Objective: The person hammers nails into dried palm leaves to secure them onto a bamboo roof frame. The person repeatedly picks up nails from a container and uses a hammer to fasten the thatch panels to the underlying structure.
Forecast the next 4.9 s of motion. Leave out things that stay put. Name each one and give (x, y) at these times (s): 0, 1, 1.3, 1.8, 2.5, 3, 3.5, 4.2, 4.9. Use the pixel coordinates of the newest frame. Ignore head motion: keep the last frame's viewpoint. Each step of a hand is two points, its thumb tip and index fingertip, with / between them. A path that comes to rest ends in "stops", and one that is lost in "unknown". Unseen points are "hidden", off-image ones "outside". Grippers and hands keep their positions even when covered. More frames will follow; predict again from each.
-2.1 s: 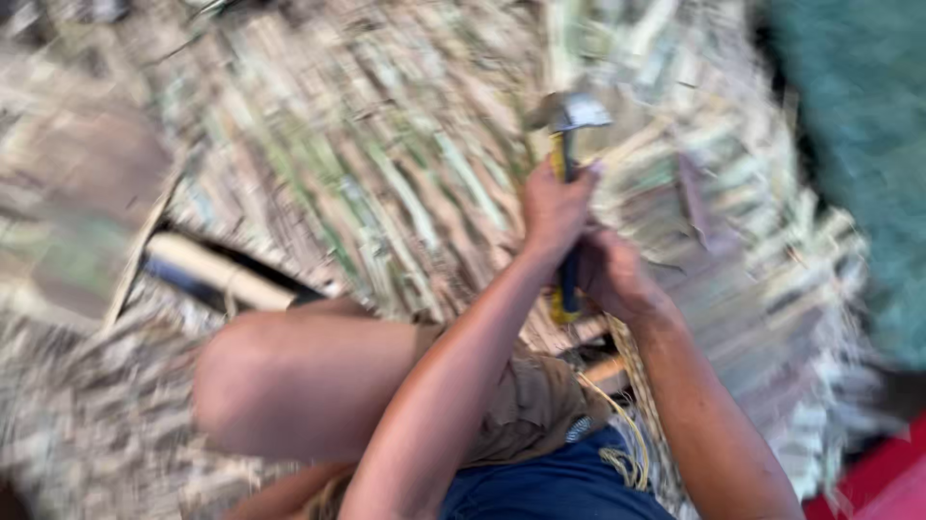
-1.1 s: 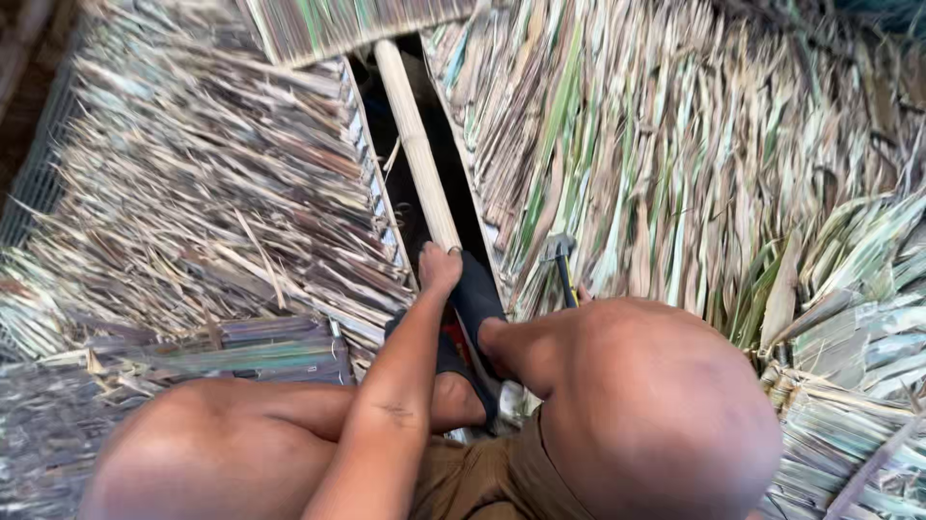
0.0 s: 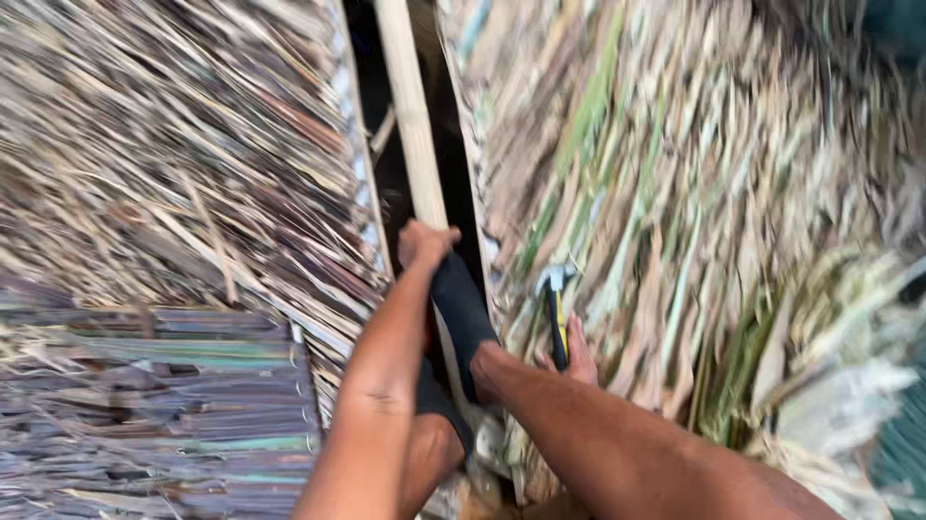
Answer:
claw hammer with yellow and black handle: (558, 318) (581, 306) (583, 298) (586, 295) outside outside outside hidden outside
dried palm thatch panel: (817, 469) (817, 469) (817, 469) (817, 469) (817, 469) outside outside outside outside
right hand: (574, 341)/(589, 332) (561, 324)/(561, 317) (562, 316)/(563, 314) (569, 320)/(574, 314) (852, 501)/(838, 517) outside outside unknown

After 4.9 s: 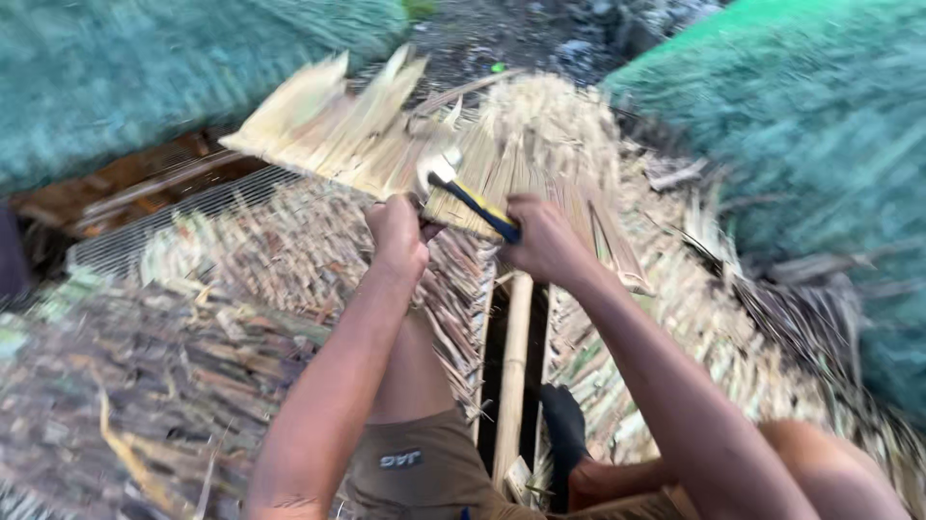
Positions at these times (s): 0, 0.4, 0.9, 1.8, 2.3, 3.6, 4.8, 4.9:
claw hammer with yellow and black handle: (466, 198) (367, 241) (263, 478) (388, 258) (597, 181) (602, 205) (583, 224) (578, 226)
dried palm thatch panel: (434, 156) (232, 216) outside (285, 271) (554, 153) (546, 184) (542, 194) (540, 200)
left hand: (416, 196)/(418, 192) (363, 456)/(359, 450) outside (250, 382)/(259, 368) (532, 168)/(536, 167) (533, 204)/(534, 201) (558, 230)/(561, 231) (558, 231)/(562, 231)
right hand: (494, 248)/(512, 229) (430, 268)/(413, 245) (342, 431)/(304, 433) (444, 264)/(423, 247) (626, 197)/(620, 185) (595, 230)/(601, 225) (578, 240)/(580, 251) (575, 241)/(578, 249)

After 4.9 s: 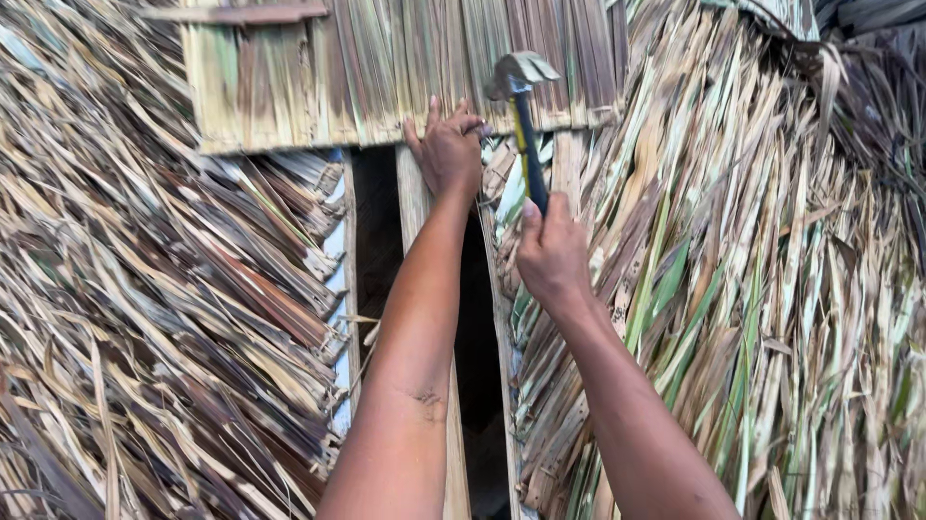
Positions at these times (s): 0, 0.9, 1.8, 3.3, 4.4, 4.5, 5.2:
claw hammer with yellow and black handle: (528, 144) (532, 166) (532, 178) hidden hidden hidden hidden
dried palm thatch panel: (405, 69) (418, 96) (406, 112) (384, 52) stops
left hand: (480, 129)/(488, 125) (440, 136)/(439, 121) (446, 142)/(445, 126) outside outside outside unknown
right hand: (528, 199)/(538, 212) (535, 213)/(535, 232) (537, 195)/(540, 206) unknown

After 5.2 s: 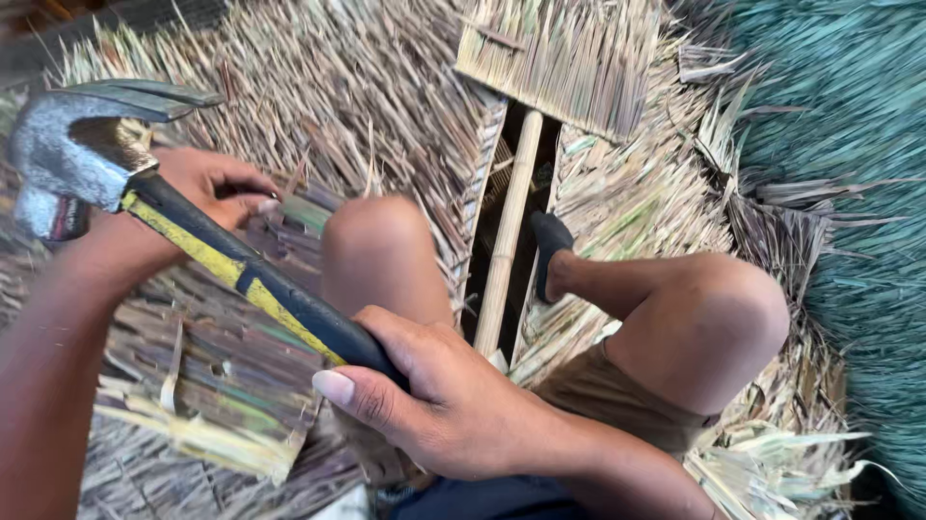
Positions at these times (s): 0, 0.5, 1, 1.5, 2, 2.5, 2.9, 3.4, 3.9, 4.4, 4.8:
claw hammer with yellow and black handle: (224, 260) (512, 60) (535, 105) (535, 98) (536, 79) (536, 84) (532, 89) (530, 66) (553, 88) (653, 102) (691, 163)
left hand: (262, 204)/(269, 189) (429, 126)/(438, 125) (495, 112)/(495, 107) (509, 87)/(510, 85) (506, 91)/(509, 92) (504, 91)/(507, 92) (508, 118)/(494, 77) (508, 120)/(496, 81) (509, 141)/(502, 109) (578, 129)/(580, 119) (653, 166)/(652, 153)
right hand: (329, 377)/(342, 376) (511, 91)/(509, 114) (537, 120)/(538, 133) (533, 115)/(536, 129) (533, 99)/(535, 116) (533, 101)/(532, 119) (531, 103)/(528, 122) (529, 84)/(531, 100) (550, 112)/(551, 126) (641, 132)/(648, 144) (672, 209)/(677, 220)

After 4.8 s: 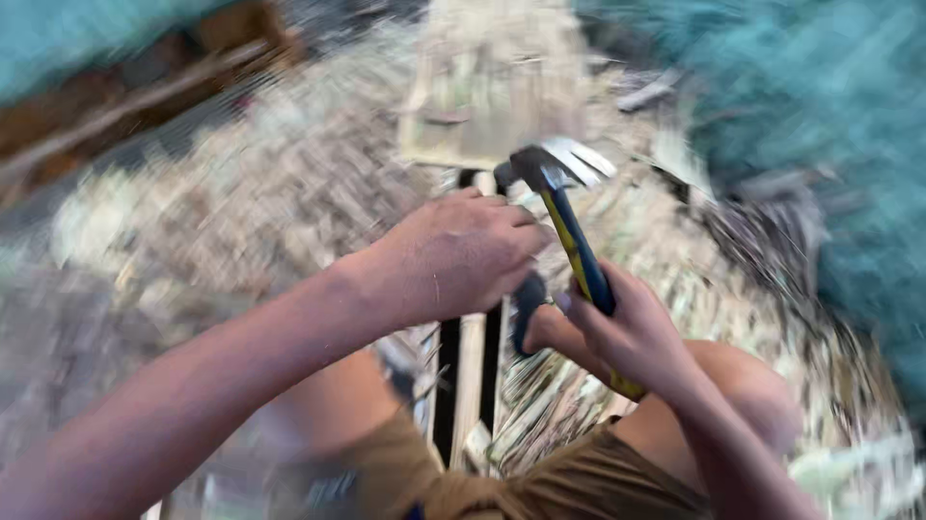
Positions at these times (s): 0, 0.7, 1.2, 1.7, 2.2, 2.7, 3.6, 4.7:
claw hammer with yellow and black handle: (574, 248) outside (493, 515) outside outside outside (443, 209) (533, 182)
dried palm thatch panel: (861, 484) hidden hidden outside outside outside (439, 192) (492, 151)
left hand: (518, 271)/(517, 257) outside outside outside outside outside (419, 229)/(424, 227) (472, 180)/(472, 179)
right hand: (566, 297)/(577, 306) outside outside outside outside outside (433, 232)/(431, 217) (529, 201)/(534, 199)

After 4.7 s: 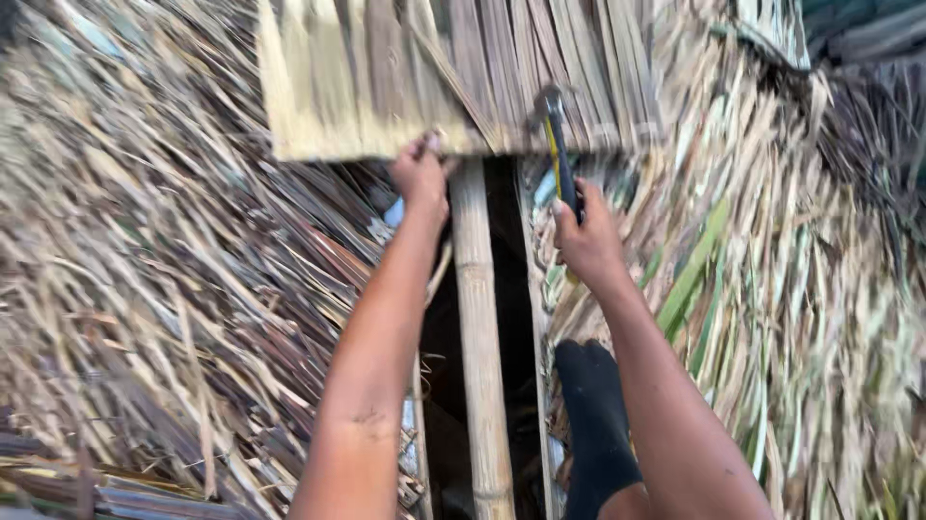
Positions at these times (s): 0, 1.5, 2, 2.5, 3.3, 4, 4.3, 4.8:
claw hammer with yellow and black handle: (560, 162) (589, 154) (572, 173) (569, 169) (700, 138) (548, 190) (472, 381) hidden
dried palm thatch panel: (460, 79) (454, 108) (461, 99) (459, 109) (460, 111) (467, 78) stops
left hand: (433, 143)/(433, 138) (524, 149)/(526, 144) (487, 153)/(502, 132) (488, 153)/(498, 139) (491, 175)/(496, 146) (489, 267)/(484, 220) (356, 375)/(355, 361) unknown
right hand: (557, 207)/(564, 196) (576, 200)/(580, 219) (577, 200)/(583, 218) (578, 207)/(582, 227) (635, 184)/(613, 205) (555, 233)/(551, 271) (461, 403)/(469, 425) unknown

